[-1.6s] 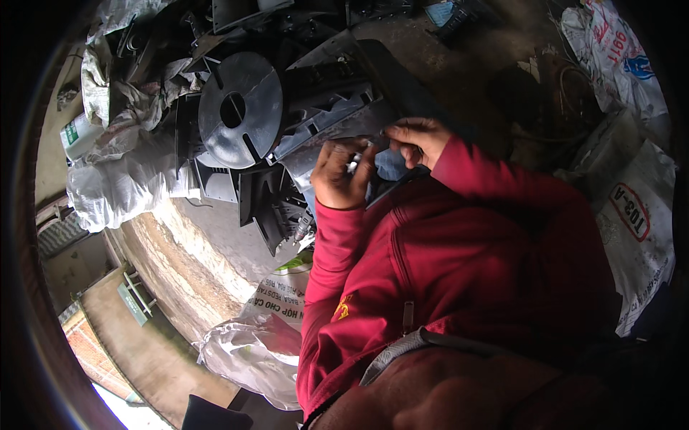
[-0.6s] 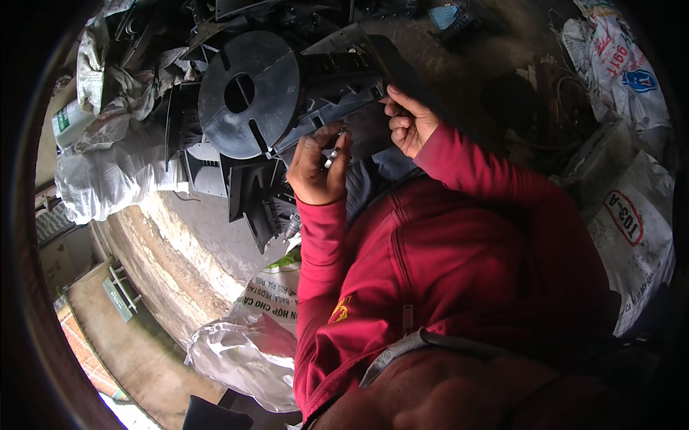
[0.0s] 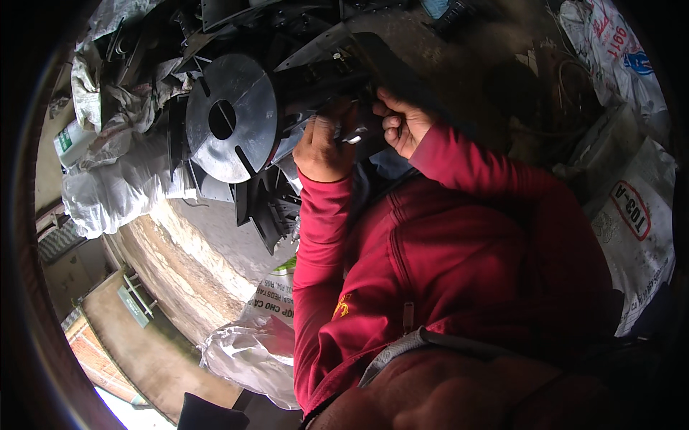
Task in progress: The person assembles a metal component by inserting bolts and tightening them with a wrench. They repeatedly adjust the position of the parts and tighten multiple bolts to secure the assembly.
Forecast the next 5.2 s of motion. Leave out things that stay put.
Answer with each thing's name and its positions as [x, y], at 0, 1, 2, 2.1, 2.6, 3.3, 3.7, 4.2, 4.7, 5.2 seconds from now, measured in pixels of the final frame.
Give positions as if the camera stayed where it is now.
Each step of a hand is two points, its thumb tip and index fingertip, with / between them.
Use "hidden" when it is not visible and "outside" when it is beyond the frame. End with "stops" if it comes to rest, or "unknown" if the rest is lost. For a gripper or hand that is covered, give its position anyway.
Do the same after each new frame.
black metal assembly with slotted disc: [289, 112] [295, 106] [287, 101] [287, 104] [286, 101] [289, 104] [287, 108] [293, 103] [296, 98] [299, 97]
silver combination wrench: [349, 138] [375, 129] [370, 116] [365, 129] [364, 113] [379, 109] [378, 123] [383, 119] [380, 109] [380, 107]
left hand: [352, 115]/[343, 102] [359, 114]/[365, 99] [368, 106]/[360, 94] [365, 106]/[357, 95] [365, 105]/[350, 97] [366, 99]/[357, 96] [364, 109]/[358, 96] stops
right hand: [384, 91]/[383, 95] [382, 99]/[373, 108] [377, 94]/[370, 104] [375, 94]/[370, 106] [378, 93]/[373, 110] [381, 91]/[373, 104] [384, 90]/[376, 102] [386, 92]/[377, 101] [387, 94]/[382, 105] [387, 92]/[383, 103]

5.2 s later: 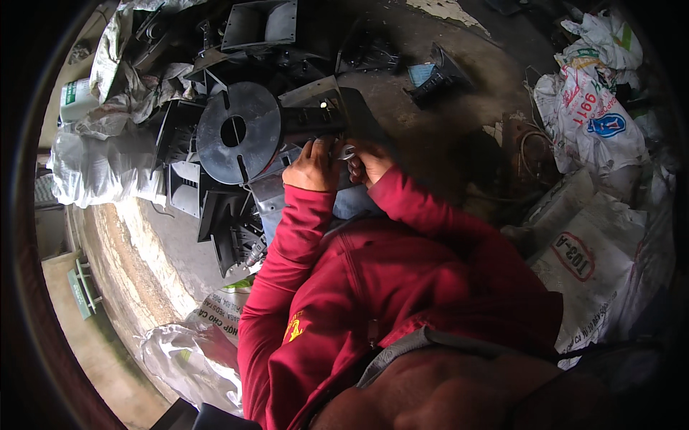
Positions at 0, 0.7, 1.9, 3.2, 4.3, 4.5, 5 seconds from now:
silver combination wrench: [343, 153] [345, 154] [345, 152] [370, 171] [375, 165] [335, 176] [366, 176]
left hand: [334, 153]/[331, 138] [334, 152]/[331, 139] [339, 152]/[335, 134] [380, 168]/[392, 185] [372, 155]/[389, 171] [344, 164]/[348, 181] [365, 167]/[379, 178]
right hand: [353, 142]/[348, 151] [356, 140]/[352, 151] [356, 143]/[349, 147] [364, 137]/[377, 159] [363, 138]/[351, 147] [358, 140]/[358, 147] [361, 140]/[362, 158]

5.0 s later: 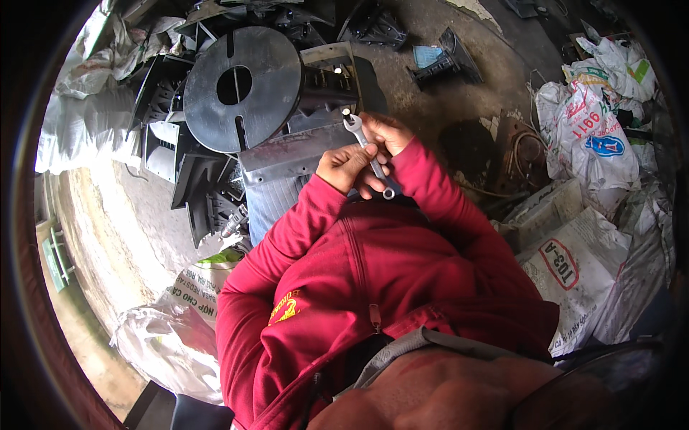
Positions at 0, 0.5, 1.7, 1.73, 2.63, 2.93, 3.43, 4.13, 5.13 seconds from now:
silver combination wrench: [369, 156] [374, 138] [353, 165] [358, 166] [377, 147] [360, 156] [351, 157] [323, 152] [274, 140]
left hand: [371, 146]/[382, 159] [368, 127]/[383, 139] [352, 151]/[357, 166] [357, 151]/[362, 166] [368, 133]/[380, 146] [359, 140]/[365, 156] [353, 140]/[358, 157] [329, 164]/[332, 162] [283, 131]/[270, 123]
right hand: [369, 116]/[367, 135] [366, 116]/[361, 126] [364, 118]/[364, 129] [364, 120]/[362, 131] [367, 113]/[358, 125] [365, 115]/[369, 130] [363, 115]/[361, 127] [384, 117]/[353, 135] [301, 132]/[293, 117]

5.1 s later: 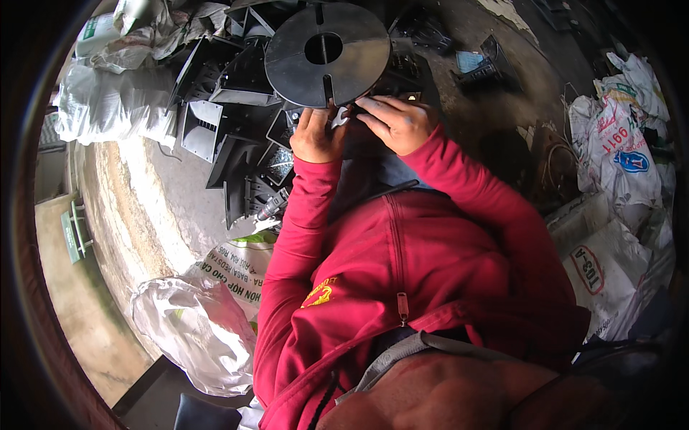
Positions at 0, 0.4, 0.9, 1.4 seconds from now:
silver combination wrench: [337, 119] [341, 116] [347, 155] [353, 191]
dark metal socket tool: [392, 190] [392, 190] [391, 189] [324, 151]
left hand: [344, 113]/[334, 102] [345, 115]/[337, 100] [379, 194]/[378, 178] [319, 183]/[321, 174]

